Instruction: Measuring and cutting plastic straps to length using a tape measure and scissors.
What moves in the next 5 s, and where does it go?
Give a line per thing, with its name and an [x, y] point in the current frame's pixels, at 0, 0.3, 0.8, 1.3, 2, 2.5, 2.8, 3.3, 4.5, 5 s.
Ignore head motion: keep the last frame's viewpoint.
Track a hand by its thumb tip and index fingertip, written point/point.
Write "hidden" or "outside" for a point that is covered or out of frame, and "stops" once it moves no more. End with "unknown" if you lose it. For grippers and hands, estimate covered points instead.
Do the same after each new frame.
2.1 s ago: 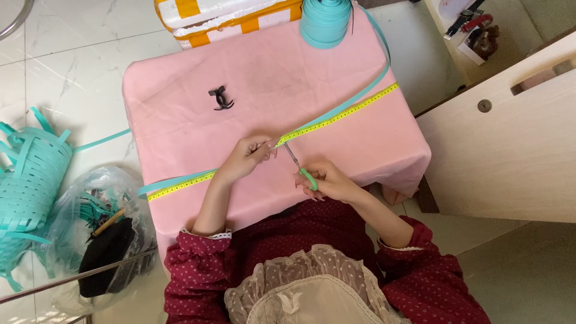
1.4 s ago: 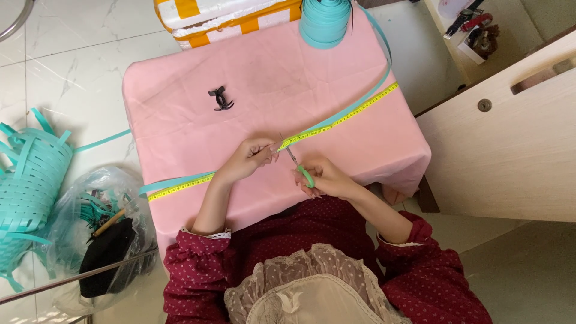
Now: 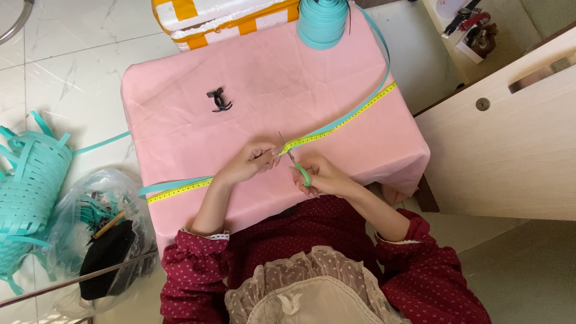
green-handled scissors: [298, 167] [299, 167] [301, 167] [332, 166] [327, 165] stops
yellow tape measure: [284, 148] [285, 149] [284, 145] [285, 141] [290, 148] [286, 162] stops
teal plastic strap length: [183, 183] [183, 183] [182, 182] [180, 182] [179, 186] [201, 166] [278, 102] [273, 89] [308, 146] [310, 150]
teal plastic strap, free end of roll: [362, 103] [362, 104] [379, 39] [379, 39] [379, 39] [379, 39] hidden hidden hidden hidden
left hand: [276, 149]/[275, 164] [276, 150]/[275, 165] [274, 146]/[277, 157] [272, 145]/[277, 153] [272, 143]/[280, 146] [314, 144]/[309, 141] [227, 131]/[224, 134] [147, 128]/[141, 138] [169, 161]/[160, 154] [168, 163]/[159, 156]
right hand: [295, 176]/[294, 182] [293, 173]/[295, 181] [295, 177]/[296, 181] [347, 181]/[339, 161] [328, 130]/[330, 134] [309, 125]/[319, 136] [399, 51]/[400, 64] [394, 40]/[404, 55] outside [334, 14]/outside

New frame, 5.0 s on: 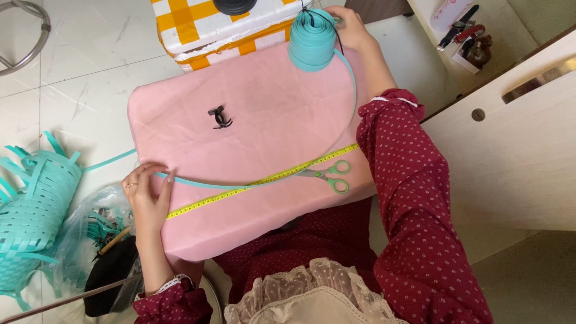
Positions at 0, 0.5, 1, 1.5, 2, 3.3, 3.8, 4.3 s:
teal plastic strap length: [311, 162] [303, 160] [302, 148] [303, 130] [282, 157] [281, 129] [323, 111] [290, 123]
teal plastic strap, free end of roll: hidden hidden hidden [432, 69] [284, 116] [270, 93] [327, 118] [276, 134]
left hand: [173, 177]/[165, 171] [175, 179]/[163, 179] [175, 180]/[163, 184] [176, 177]/[165, 180] [204, 181]/[209, 166] [187, 178]/[181, 183] [235, 179]/[224, 180] [200, 186]/[199, 184]
right hand: [331, 31]/[324, 12] [320, 36]/[322, 22] [334, 28]/[329, 20] [408, 30]/[420, 20] [296, 153]/[259, 105] unknown

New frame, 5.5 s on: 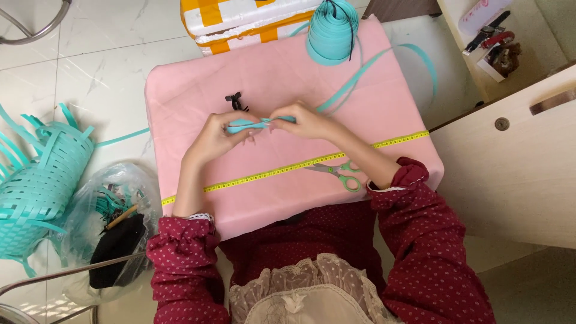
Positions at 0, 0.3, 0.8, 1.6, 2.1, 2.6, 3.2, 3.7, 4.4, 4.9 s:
teal plastic strap length: [333, 110] [349, 97] [352, 97] [354, 95] [355, 94] [355, 93] [356, 94] [310, 116] [303, 144] [310, 124]
teal plastic strap, free end of roll: [356, 79] [365, 92] [363, 92] [372, 100] [372, 101] [372, 102] [374, 101] [274, 123] [253, 161] [258, 139]
left hand: [251, 132]/[256, 124] [255, 131]/[251, 104] [256, 130]/[254, 125] [251, 122]/[250, 113] [249, 118]/[249, 105] [249, 117]/[245, 106] [254, 122]/[251, 110] [225, 137]/[222, 130] [166, 185]/[161, 181] [188, 162]/[183, 158]
right hand: [275, 125]/[270, 126] [286, 120]/[289, 128] [290, 118]/[286, 121] [291, 118]/[286, 115] [290, 119]/[286, 115] [291, 119]/[286, 115] [292, 120]/[287, 117] [302, 121]/[297, 121] [318, 138]/[321, 142] [317, 120]/[318, 120]

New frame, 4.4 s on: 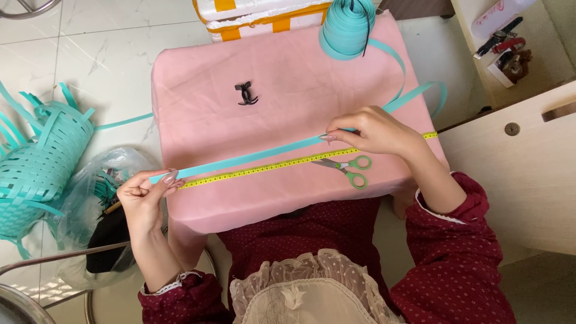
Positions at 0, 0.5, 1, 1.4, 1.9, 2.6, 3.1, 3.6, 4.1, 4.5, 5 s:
teal plastic strap length: [313, 141] [320, 121] [322, 121] [315, 139] [327, 154] [326, 156] [405, 79] [379, 90] stops
teal plastic strap, free end of roll: [261, 156] [266, 134] [272, 129] [293, 142] [313, 159] [298, 164] [392, 131] [292, 165] stops
left hand: [169, 176]/[164, 171] [192, 153]/[188, 148] [194, 152]/[191, 147] [265, 160]/[262, 127] [283, 167]/[282, 182] [244, 175]/[244, 190] [285, 173]/[282, 186] [280, 175]/[277, 156] [281, 175]/[276, 159] [280, 173]/[275, 158] [270, 160]/[274, 169]
right hand: [330, 136]/[333, 141] [328, 118]/[329, 117] [331, 118]/[334, 119] [316, 136]/[314, 137] [344, 151]/[338, 148] [371, 147]/[364, 143] [302, 174]/[285, 165] [305, 167]/[302, 174] [305, 166]/[304, 176] [302, 166]/[301, 174] [293, 160]/[279, 153]

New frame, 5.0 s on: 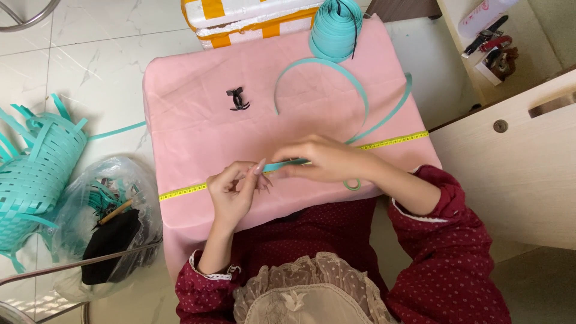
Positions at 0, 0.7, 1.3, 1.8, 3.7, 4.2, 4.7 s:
teal plastic strap length: [364, 94] [329, 96] [318, 149] [315, 150] [323, 134] stops
teal plastic strap, free end of roll: [279, 165] [337, 121] [268, 164] [269, 165] [295, 145] stops
left hand: [260, 163]/[264, 172] [233, 163]/[238, 169] [156, 186]/[163, 190] [205, 152]/[192, 135] [278, 147]/[281, 152] stops
right hand: [282, 162]/[268, 156] [262, 169]/[247, 165] [329, 147]/[330, 154] [319, 149]/[317, 155] outside unknown

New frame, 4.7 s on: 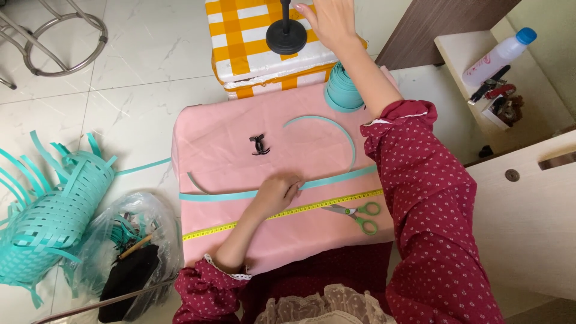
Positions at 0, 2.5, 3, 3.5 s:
teal plastic strap length: [338, 174] [338, 174] [338, 174] [310, 180]

